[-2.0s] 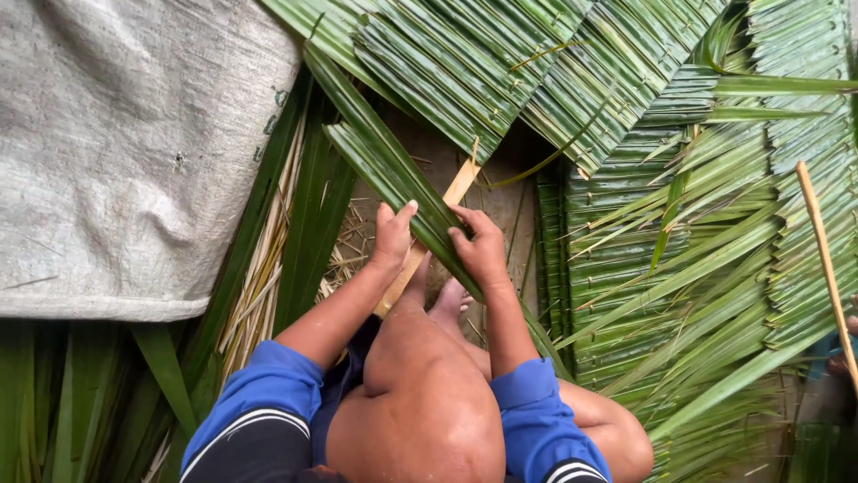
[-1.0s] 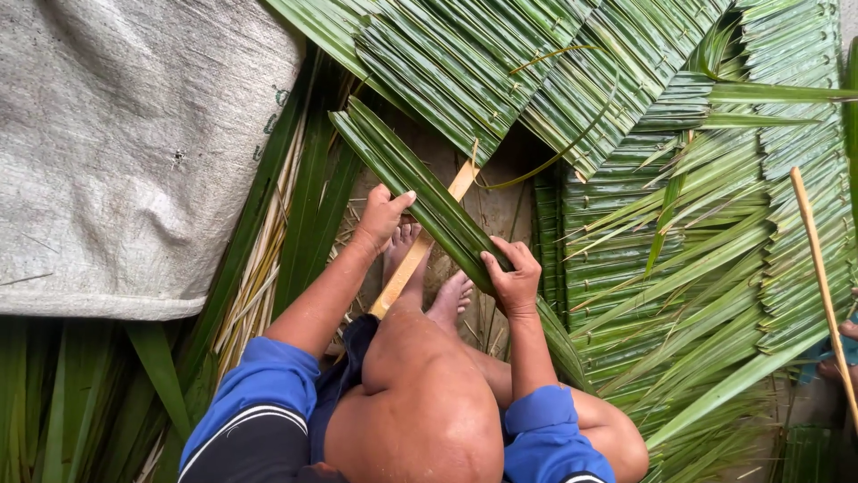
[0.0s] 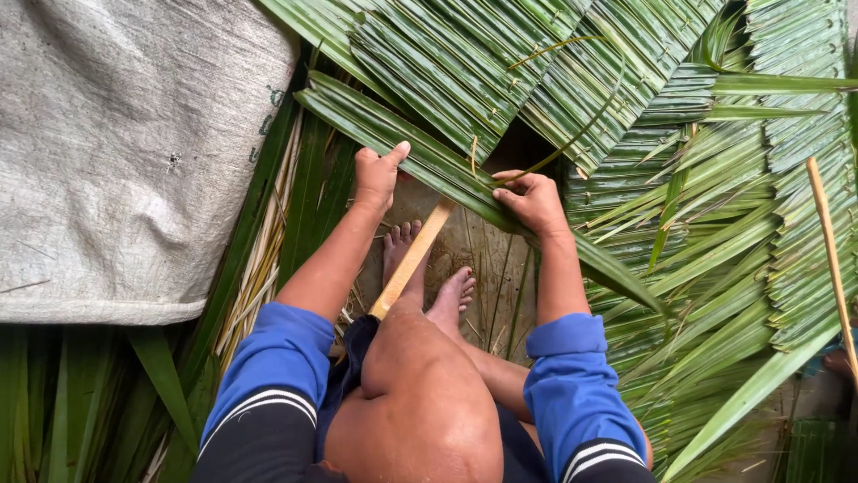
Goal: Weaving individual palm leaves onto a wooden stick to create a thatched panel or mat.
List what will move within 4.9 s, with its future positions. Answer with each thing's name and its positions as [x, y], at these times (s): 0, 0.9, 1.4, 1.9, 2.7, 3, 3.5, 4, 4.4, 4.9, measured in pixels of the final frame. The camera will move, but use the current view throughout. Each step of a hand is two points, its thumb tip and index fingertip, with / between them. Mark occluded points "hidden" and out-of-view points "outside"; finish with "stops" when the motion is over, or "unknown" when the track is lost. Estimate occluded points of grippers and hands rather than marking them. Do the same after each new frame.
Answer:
long green palm leaves: [449, 174] [449, 170] [452, 173] [443, 165] [443, 166] [443, 165] [427, 161] [404, 144] [393, 129] [371, 119]
left hand: [403, 152]/[394, 150] [409, 140]/[400, 144] [417, 142]/[407, 149] [460, 178]/[447, 184] [453, 184]/[440, 189] [455, 185]/[442, 190] [456, 180]/[440, 190] [451, 174]/[433, 182] [410, 132]/[391, 131] [394, 119]/[381, 106]
right hand: [494, 199]/[495, 183] [495, 197]/[497, 181] [497, 199]/[500, 185] [499, 198]/[502, 187] [460, 210]/[487, 182] [462, 203]/[483, 186] [470, 178]/[469, 181] [469, 166]/[474, 167] [468, 168]/[471, 167] [467, 174]/[472, 175]

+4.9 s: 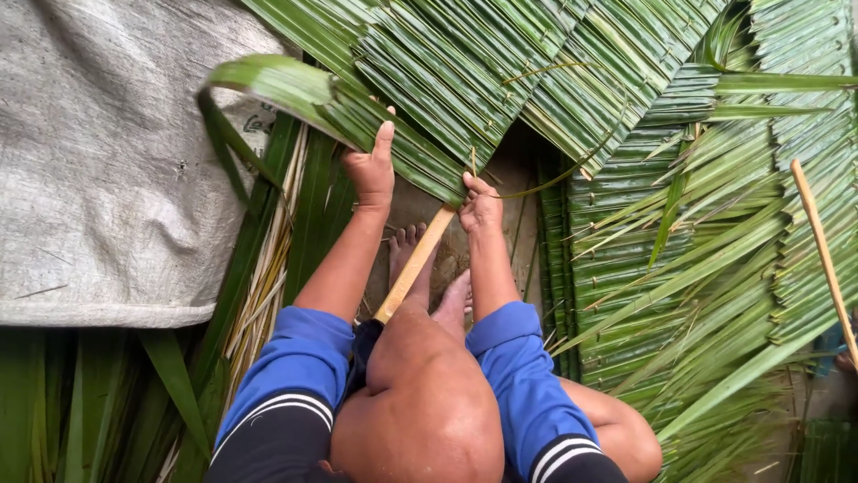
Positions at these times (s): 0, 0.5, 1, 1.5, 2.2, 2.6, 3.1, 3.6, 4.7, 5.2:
long green palm leaves: [369, 123] [334, 160] [338, 136] [372, 119] [371, 118] [369, 110] [370, 109] [369, 118] [368, 120] [359, 121]
woven palm thatch panel: [460, 66] [460, 66] [460, 66] [458, 73] [445, 67] [449, 51] [446, 45] [448, 64] stops
flat wooden stick: [420, 256] [420, 256] [420, 256] [422, 253] [421, 250] [423, 240] [420, 238] [424, 250] stops
thin stitching strip: [591, 152] [591, 152] [591, 152] [591, 152] [591, 152] [591, 123] [583, 141] [538, 143] [459, 237] [467, 176]
left hand: [391, 124]/[377, 112] [359, 156]/[337, 141] [365, 134]/[361, 127] [441, 132]/[423, 152] [451, 146]/[431, 155] [451, 143]/[431, 152] [446, 137]/[427, 163] [452, 145]/[431, 155] [449, 149]/[430, 157] [439, 139]/[423, 151]
right hand: [467, 175]/[472, 176] [466, 189]/[467, 180] [475, 179]/[476, 171] [481, 165]/[478, 165] [485, 159]/[486, 164] [512, 85]/[519, 69] [545, 40]/[540, 39] [484, 158]/[483, 156] [465, 162]/[468, 165] [485, 156]/[487, 148]

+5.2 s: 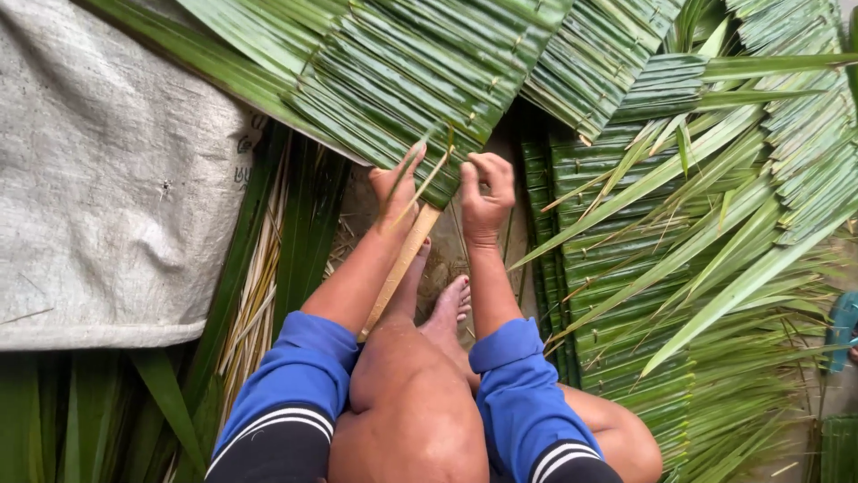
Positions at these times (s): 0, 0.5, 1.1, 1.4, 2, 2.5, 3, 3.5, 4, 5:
long green palm leaves: [342, 134] [340, 127] [332, 131] [332, 133] [334, 132] [331, 135] [335, 131] [337, 129] [344, 120] [358, 114]
flat wooden stick: [404, 260] [395, 258] [396, 261] [396, 263] [397, 262] [398, 262] [398, 260] [400, 257] [407, 252] [428, 224]
thin stitching strip: [399, 188] [251, 217] [385, 203] [386, 205] [385, 210] [375, 240] [381, 238] [379, 233] [453, 222] [483, 157]
right hand: [465, 164]/[467, 157] [451, 163]/[453, 154] [453, 226]/[453, 202] [450, 200]/[446, 194] [429, 186]/[429, 186] [422, 189]/[425, 188] [425, 189]/[431, 187] [427, 182]/[433, 177] [441, 167]/[442, 165] [450, 197]/[449, 196]

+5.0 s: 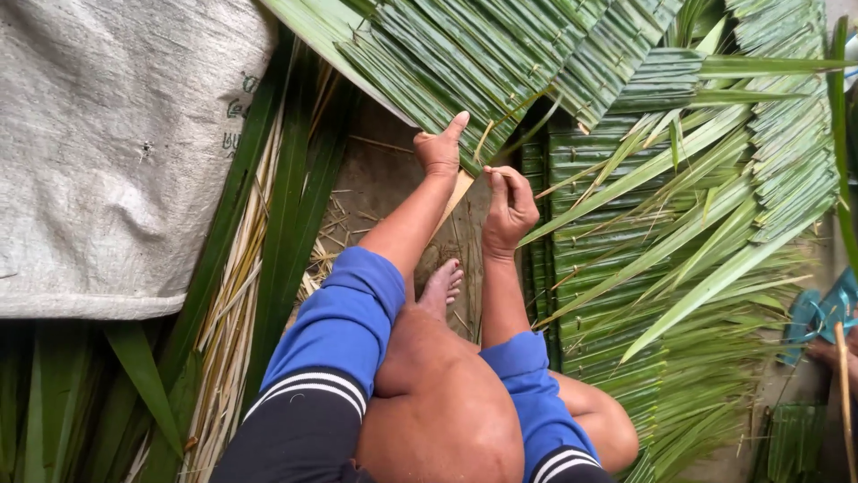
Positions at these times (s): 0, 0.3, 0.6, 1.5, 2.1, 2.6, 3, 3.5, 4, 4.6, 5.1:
long green palm leaves: [386, 89] [387, 95] [386, 96] [390, 95] [399, 88] [398, 90] [397, 93] [397, 86] [403, 86] [398, 93] hidden
flat wooden stick: [449, 205] [448, 207] [438, 223] [434, 235] [443, 225] [441, 227] [441, 230] [441, 226] [442, 231] [429, 229] [413, 237]
thin stitching strip: [526, 137] [516, 188] [528, 160] [515, 133] [487, 153] [495, 146] [524, 135] [540, 136] [484, 151] [529, 76] [529, 76]
left hand: [465, 125]/[446, 133] [463, 128]/[444, 133] [464, 129]/[447, 138] [485, 136]/[469, 141] [488, 126]/[470, 133] [490, 134]/[473, 141] [488, 138]/[474, 146] [489, 134]/[473, 143] [490, 135]/[472, 142] [477, 121]/[446, 147] [300, 235]/[279, 210]
right hand: [498, 174]/[497, 174] [558, 190]/[559, 195] [569, 114]/[568, 103] [511, 111]/[515, 99] [482, 163]/[481, 167] [483, 154]/[481, 156] [477, 167]/[474, 155] [480, 174]/[478, 156] [479, 197]/[463, 208] [442, 220]/[484, 199] [424, 212]/[421, 206]

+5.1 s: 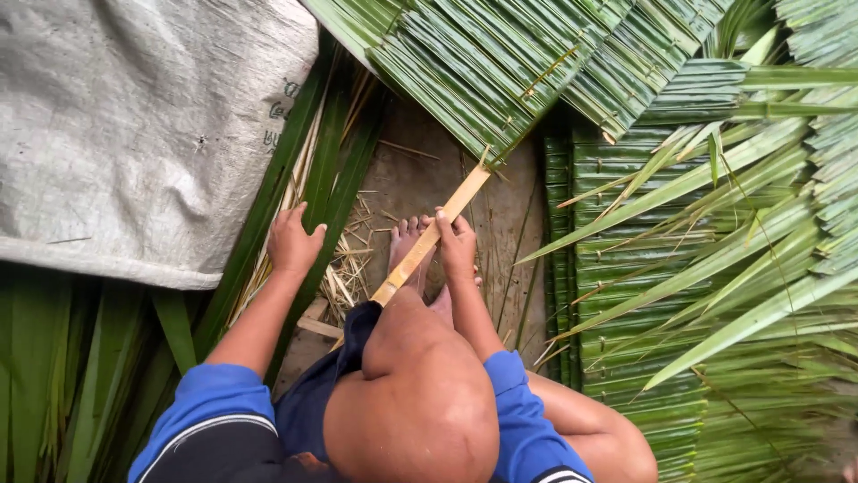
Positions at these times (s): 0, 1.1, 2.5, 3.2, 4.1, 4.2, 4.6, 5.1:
long green palm leaf: [335, 201] hidden [448, 193] [319, 274] [478, 245] [477, 243] [467, 237] [438, 233]
long green palm leaf: hidden hidden [478, 172] [339, 260] [493, 239] [492, 232] [508, 231] [512, 232]
left hand: [322, 230]/[305, 206] [343, 235]/[326, 196] [403, 227]/[388, 189] [379, 254]/[360, 240] [402, 177]/[392, 193] [415, 183]/[410, 196] [426, 190]/[422, 185] [404, 181]/[403, 176]
right hand: [441, 214]/[439, 208] [455, 228]/[454, 221] [425, 212]/[429, 190] [402, 240]/[384, 235] [532, 254]/[526, 242] [512, 243]/[508, 234] [517, 231]/[518, 224] [534, 246]/[545, 250]

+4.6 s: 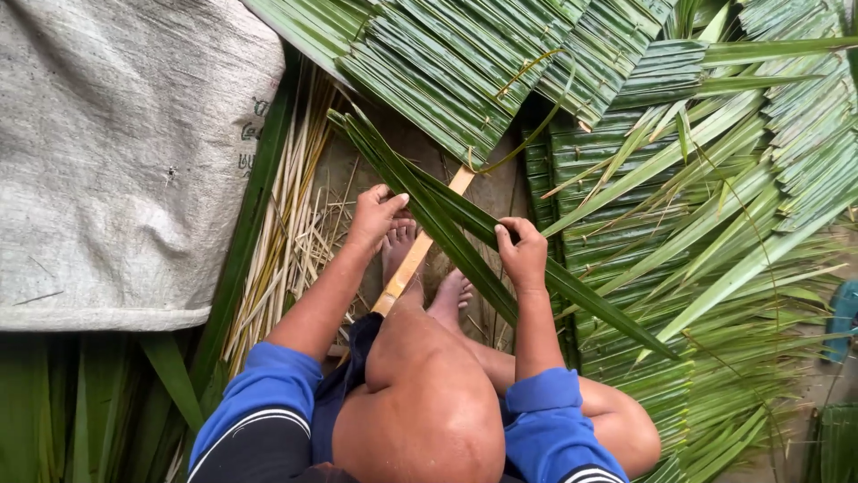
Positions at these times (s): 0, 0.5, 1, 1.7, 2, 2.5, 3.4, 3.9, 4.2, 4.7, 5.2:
long green palm leaf: [449, 239] [420, 238] [424, 239] [432, 238] [432, 237] [436, 241] [448, 206] [449, 204] [448, 202] [460, 209] [457, 209]
long green palm leaf: [489, 229] [493, 230] [466, 225] [450, 225] [451, 225] [450, 230] [458, 192] [459, 190] [458, 189] [464, 191] [466, 191]
left hand: [404, 196]/[400, 191] [380, 189]/[379, 184] [404, 195]/[394, 186] [417, 203]/[413, 203] [414, 205]/[411, 202] [418, 206]/[411, 201] [403, 167]/[394, 174] [405, 164]/[394, 171] [406, 164]/[395, 170] [445, 187]/[433, 192] [446, 187]/[433, 194]
right hand: [498, 229]/[498, 222] [516, 242]/[527, 245] [493, 255]/[499, 257] [476, 256]/[485, 261] [477, 257]/[483, 261] [472, 258]/[480, 263] [487, 216]/[482, 198] [485, 218]/[482, 196] [485, 216]/[482, 195] [483, 215]/[482, 194] [475, 210]/[477, 197]

